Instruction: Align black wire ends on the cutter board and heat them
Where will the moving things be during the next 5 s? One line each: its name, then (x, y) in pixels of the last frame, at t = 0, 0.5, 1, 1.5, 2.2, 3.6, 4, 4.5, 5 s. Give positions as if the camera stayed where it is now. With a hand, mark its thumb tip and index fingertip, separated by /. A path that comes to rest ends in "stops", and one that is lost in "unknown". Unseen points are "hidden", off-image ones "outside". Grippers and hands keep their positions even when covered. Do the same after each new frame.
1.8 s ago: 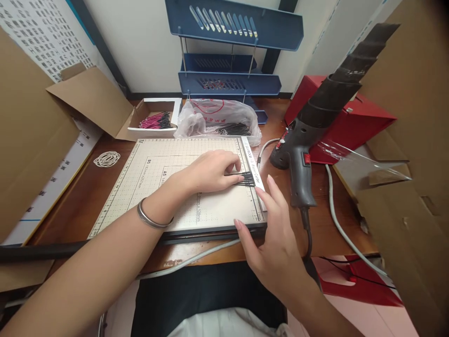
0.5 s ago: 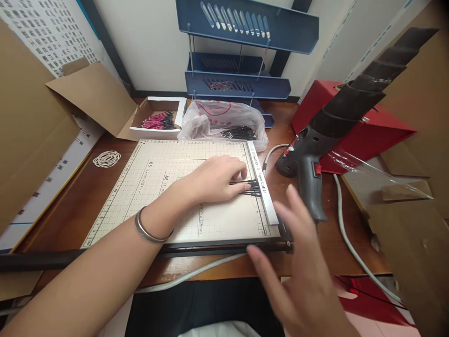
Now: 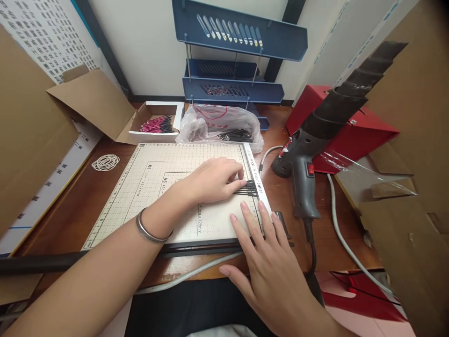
left hand: (245, 183)/(240, 184) (244, 181)/(239, 183) (246, 183)/(239, 184) (246, 191)/(241, 186) (246, 190)/(241, 185) (268, 219)/(245, 181) (266, 221)/(243, 184) (271, 225)/(247, 185) (271, 227)/(247, 185)
right hand: (223, 263)/(230, 217) (218, 260)/(223, 216) (274, 201)/(282, 166) (263, 177)/(265, 174) (254, 185)/(247, 182) (252, 180)/(250, 184) (250, 184)/(249, 189) (251, 185)/(250, 188) (257, 186)/(255, 190)

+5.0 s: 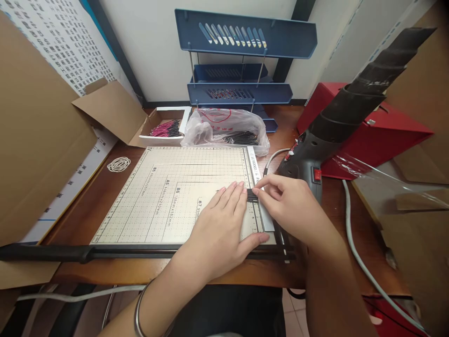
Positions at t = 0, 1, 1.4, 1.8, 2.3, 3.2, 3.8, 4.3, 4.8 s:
bunch of black wires: (248, 196) (248, 194) (250, 192) (249, 195) (240, 194) stops
left hand: (270, 236)/(248, 189) (277, 239)/(247, 190) (287, 243)/(249, 188) (280, 242)/(249, 189) (291, 243)/(252, 188) (295, 236)/(254, 185) (272, 244)/(252, 200) (274, 241)/(255, 200) (278, 248)/(254, 201)
right hand: (257, 191)/(256, 195) (260, 202)/(255, 194) (254, 197)/(254, 190) (255, 190)/(255, 194) (258, 184)/(253, 188) (259, 184)/(251, 187) (252, 185)/(250, 190) stops

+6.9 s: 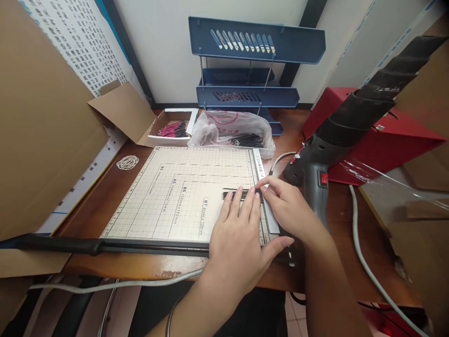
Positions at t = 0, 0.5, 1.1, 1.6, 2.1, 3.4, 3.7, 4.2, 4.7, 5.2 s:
bunch of black wires: (243, 195) (253, 195) (247, 195) (234, 195) (234, 195) (234, 196) (234, 197) (236, 196) stops
single black wire: hidden hidden hidden hidden hidden hidden hidden hidden (236, 199) (225, 205)
left hand: (293, 238)/(258, 194) (284, 222)/(253, 184) (284, 223)/(259, 185) (214, 213)/(213, 183) (214, 207)/(220, 184) (216, 195)/(218, 200) (218, 196)/(219, 200) (219, 193)/(220, 199) (219, 193)/(220, 198) (208, 202)/(214, 195)
right hand: (260, 187)/(256, 192) (263, 184)/(260, 186) (268, 181)/(264, 183) (221, 215)/(236, 185) (223, 214)/(237, 187) (228, 214)/(238, 187) (229, 215)/(238, 187) (231, 212)/(237, 186) (232, 196)/(230, 197) (229, 204)/(221, 209)

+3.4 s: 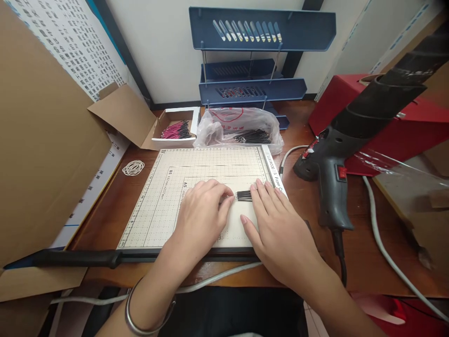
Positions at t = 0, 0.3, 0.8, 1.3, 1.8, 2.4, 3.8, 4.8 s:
single black wire: hidden hidden hidden (252, 199) (246, 208) (247, 212) (241, 215) (243, 215)
left hand: (230, 196)/(233, 201) (232, 197)/(233, 201) (233, 194)/(234, 200) (233, 194)/(234, 199) (226, 206)/(233, 198) (234, 212)/(240, 215) (219, 198)/(222, 202) (219, 198)/(223, 202)
right hand: (245, 216)/(251, 186) (245, 216)/(251, 187) (249, 213)/(252, 185) (246, 196)/(244, 197) (250, 206)/(241, 212) (250, 212)/(246, 217) (237, 213)/(231, 220) (238, 213)/(237, 221)

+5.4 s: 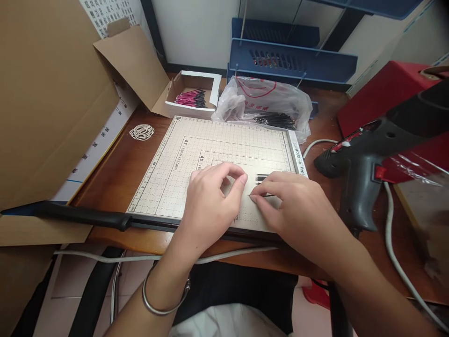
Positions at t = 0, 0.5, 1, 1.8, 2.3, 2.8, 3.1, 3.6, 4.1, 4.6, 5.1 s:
single black wire: (265, 196) (262, 188) (268, 195) (268, 203) (278, 196) (284, 190) (284, 191) (283, 193) (288, 197) (286, 196) (277, 186)
left hand: (243, 177)/(246, 182) (253, 186)/(257, 194) (257, 198)/(269, 197) (257, 209)/(270, 208) (251, 196)/(265, 201) (262, 188)/(264, 190) (261, 185)/(265, 187) (261, 187)/(266, 189) (270, 195)/(276, 202) (268, 191)/(268, 200) (258, 193)/(258, 178)
right hand: (259, 194)/(255, 201) (270, 191)/(264, 191) (285, 198)/(279, 201) (282, 204)/(269, 209) (296, 198)/(293, 200) (306, 195)/(303, 196) (303, 200)/(299, 198) (300, 203)/(294, 204) (304, 200)/(300, 209) (304, 197)/(300, 209) (292, 187)/(286, 188)

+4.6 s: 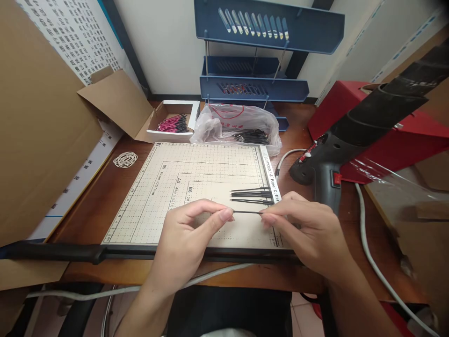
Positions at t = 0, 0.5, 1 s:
single black wire: (248, 213) (248, 201) (249, 201)
left hand: (230, 210)/(232, 218) (229, 210)/(230, 196) (234, 213)/(233, 195)
right hand: (265, 212)/(263, 223) (263, 200)/(259, 201) (265, 198)/(260, 200)

